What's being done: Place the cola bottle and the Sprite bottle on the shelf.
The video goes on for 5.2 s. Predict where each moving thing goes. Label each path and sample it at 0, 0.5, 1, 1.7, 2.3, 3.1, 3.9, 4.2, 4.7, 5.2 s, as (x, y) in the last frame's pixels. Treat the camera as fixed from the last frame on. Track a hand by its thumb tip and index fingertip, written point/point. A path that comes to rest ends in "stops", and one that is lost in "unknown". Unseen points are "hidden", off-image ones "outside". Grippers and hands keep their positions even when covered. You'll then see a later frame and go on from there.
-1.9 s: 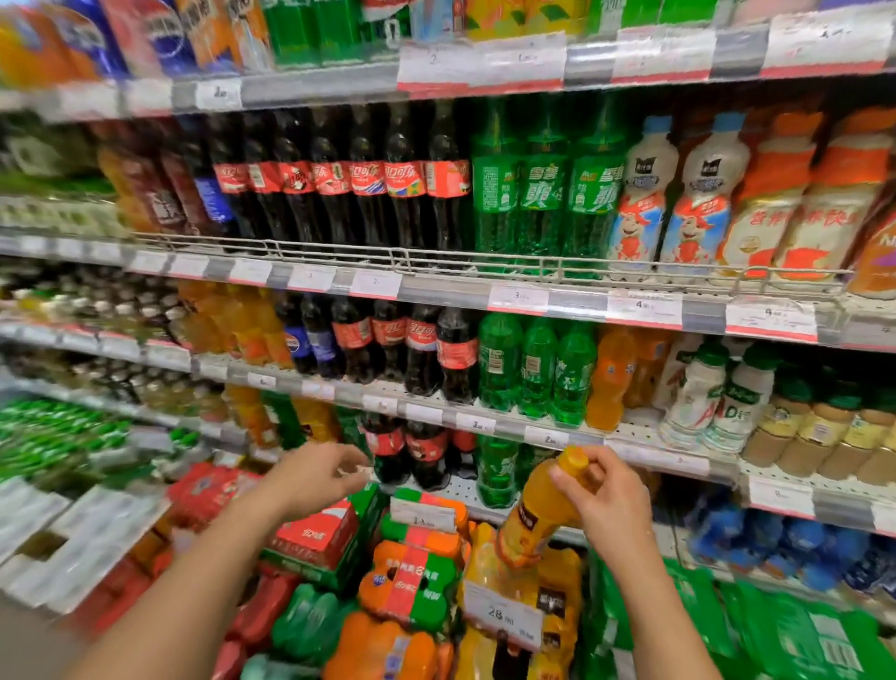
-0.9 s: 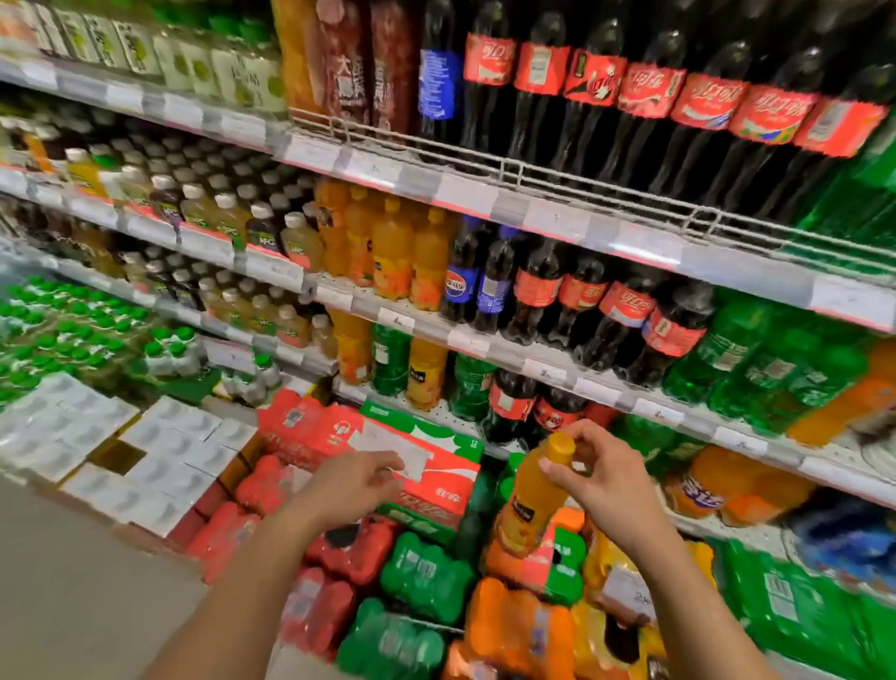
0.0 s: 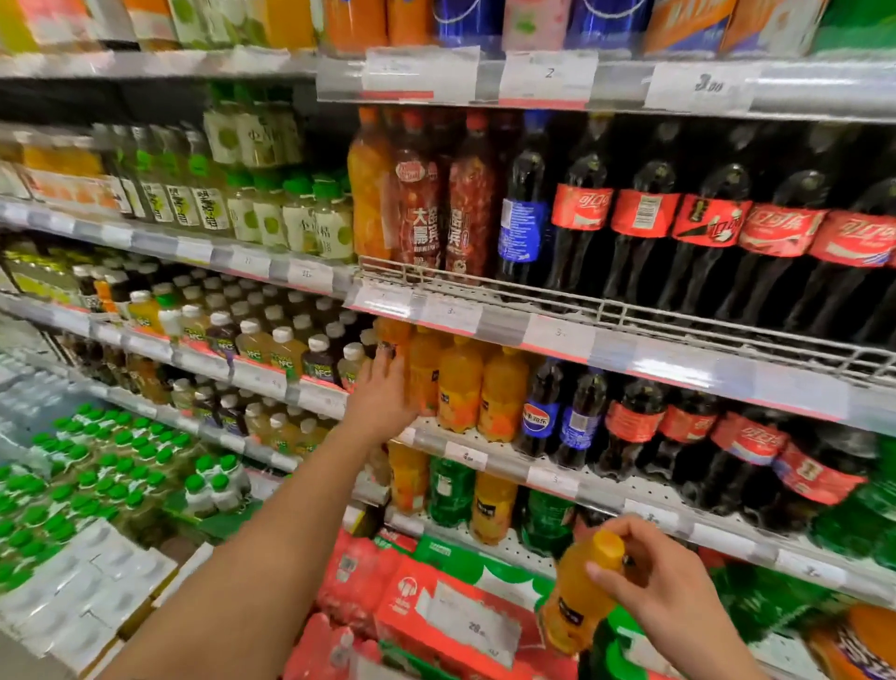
orange juice bottle with black label: (581, 592) (497, 532) (409, 443) (353, 362) (358, 355) (369, 354) (388, 352) (386, 361) (383, 368) (388, 370)
orange Fanta bottle: (393, 341) (392, 364) (336, 362) (265, 398) (296, 427) (469, 491) (582, 562) (584, 563) (557, 542) (553, 549)
left hand: (423, 400)/(403, 356) (394, 353)/(389, 342) (340, 360)/(321, 345) (265, 403)/(245, 376) (300, 426)/(283, 398) (452, 451)/(452, 419) (424, 353)/(417, 365) (419, 347)/(410, 343) (394, 342)/(376, 320) (399, 340)/(383, 335)
right hand: (586, 581)/(596, 556) (528, 542)/(534, 513) (440, 437)/(454, 426) (369, 359)/(378, 342) (371, 342)/(380, 348) (440, 520)/(469, 476) (533, 584)/(576, 529) (536, 583)/(581, 528) (511, 564)/(549, 519) (508, 562)/(551, 515)

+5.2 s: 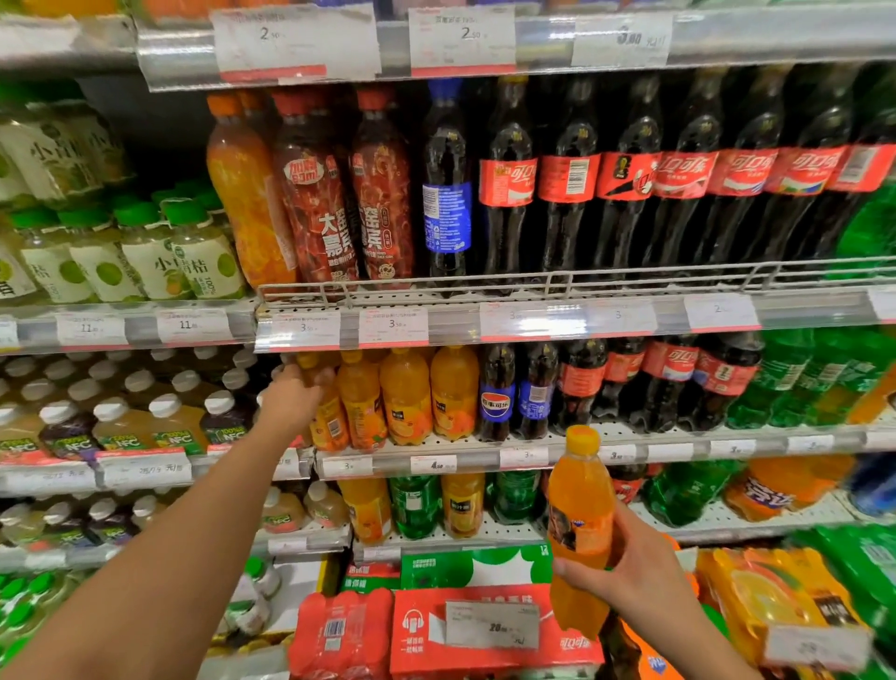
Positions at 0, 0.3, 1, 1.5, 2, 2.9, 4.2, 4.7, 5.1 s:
orange Fanta bottle: (580, 531) (588, 511) (836, 487) outside outside outside outside outside outside
left hand: (328, 369)/(302, 367) (340, 401)/(317, 387) (717, 392)/(732, 329) outside outside (866, 374)/outside (895, 372)/outside outside outside
right hand: (548, 566)/(569, 500) (553, 541)/(574, 490) (787, 510)/(813, 464) outside outside outside outside outside outside

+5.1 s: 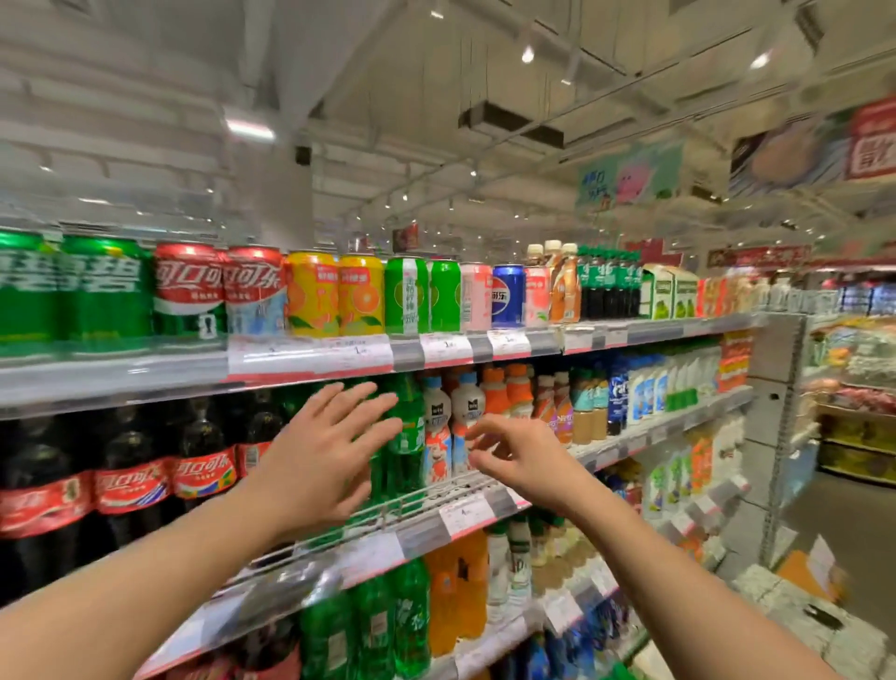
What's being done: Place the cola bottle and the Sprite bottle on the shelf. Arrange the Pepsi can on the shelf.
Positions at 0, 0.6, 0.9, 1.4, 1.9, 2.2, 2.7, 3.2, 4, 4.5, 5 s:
blue Pepsi can: (507, 294) (507, 294) (506, 297) (526, 290) (437, 366) (323, 381) outside outside outside outside outside
left hand: (359, 484)/(389, 430) (319, 394)/(327, 374) (319, 398)/(328, 376) (319, 404)/(330, 380) (305, 434)/(314, 427) (175, 460)/(192, 451) outside outside outside unknown
right hand: (470, 454)/(465, 441) (511, 287)/(515, 248) (492, 295)/(511, 268) (502, 285)/(540, 254) (408, 353)/(434, 310) (286, 349)/(303, 322) outside outside outside outside outside

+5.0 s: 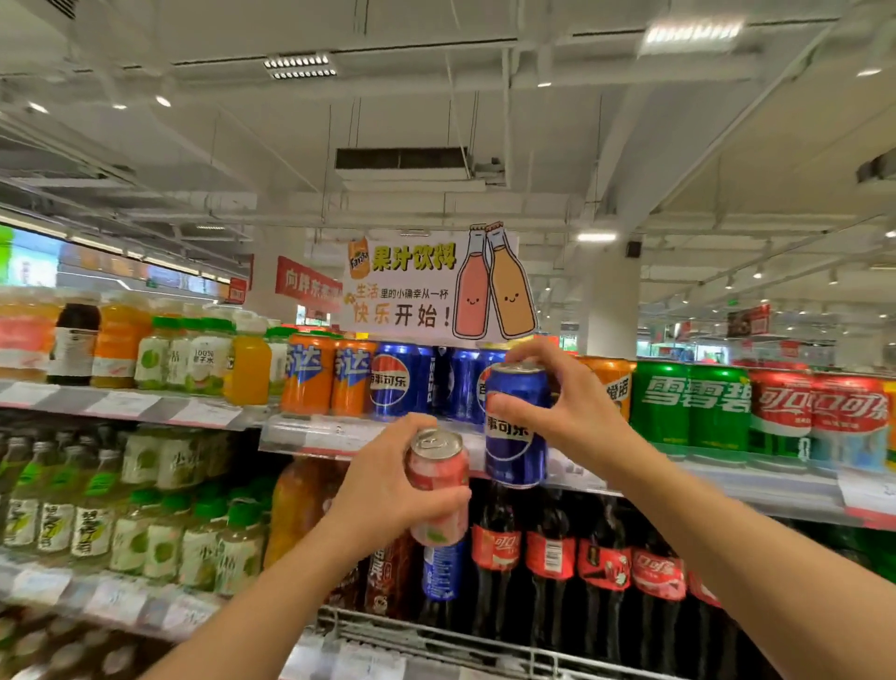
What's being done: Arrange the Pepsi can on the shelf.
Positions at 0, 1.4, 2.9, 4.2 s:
blue Pepsi can: (517, 423) (442, 378) (436, 389) (436, 386)
pink peach drink can: (438, 487) (421, 501) stops
left hand: (469, 495)/(448, 432) (450, 504)/(437, 443) (449, 500)/(436, 442) (448, 501)/(433, 449)
right hand: (489, 404)/(507, 365) (433, 359)/(449, 338) (382, 349)/(400, 324) (421, 373)/(434, 340)

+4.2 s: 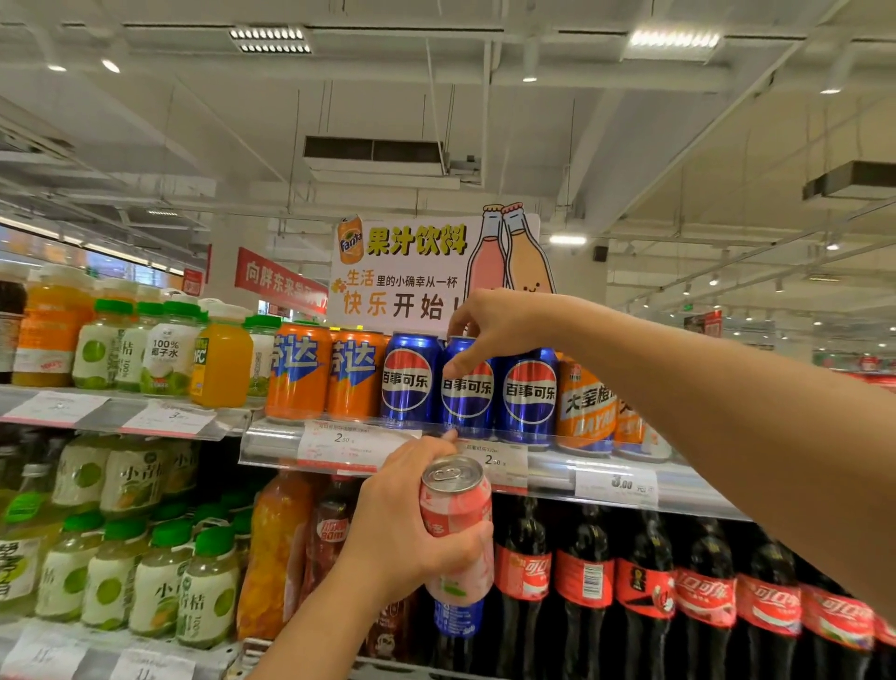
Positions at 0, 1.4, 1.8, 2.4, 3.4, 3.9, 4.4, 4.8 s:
pink peach drink can: (456, 529) outside outside outside outside stops
left hand: (487, 526)/(465, 462) outside outside outside outside outside outside outside
right hand: (441, 371)/(449, 333) outside outside outside outside outside outside outside

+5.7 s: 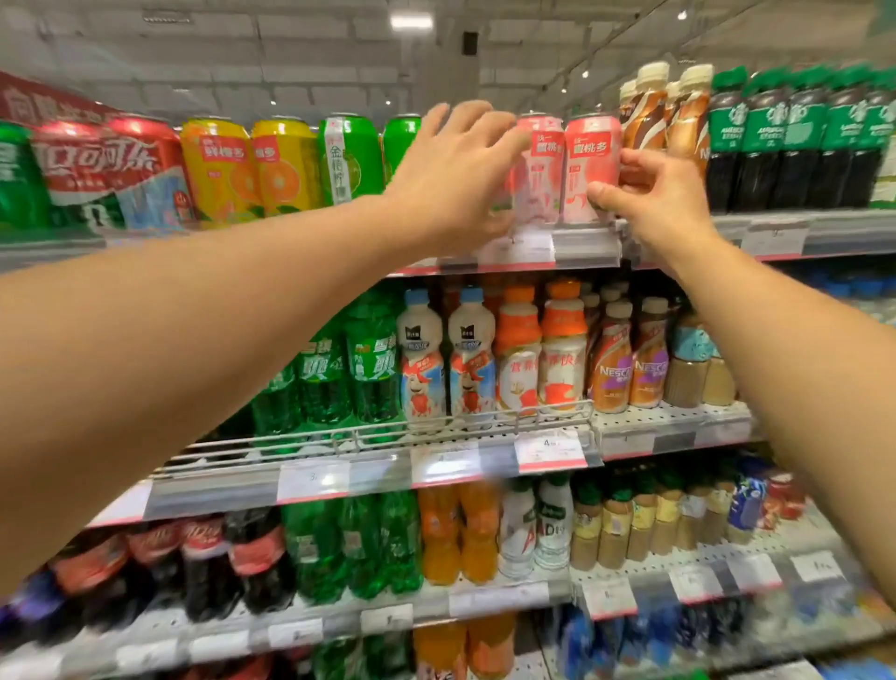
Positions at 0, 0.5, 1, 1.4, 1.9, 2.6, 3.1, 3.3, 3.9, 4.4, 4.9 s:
left hand: (515, 213)/(526, 136) (401, 333)/(407, 289) (143, 502)/(159, 449) outside unknown
right hand: (586, 192)/(606, 155) (563, 245)/(581, 204) (315, 459)/(314, 405) outside unknown

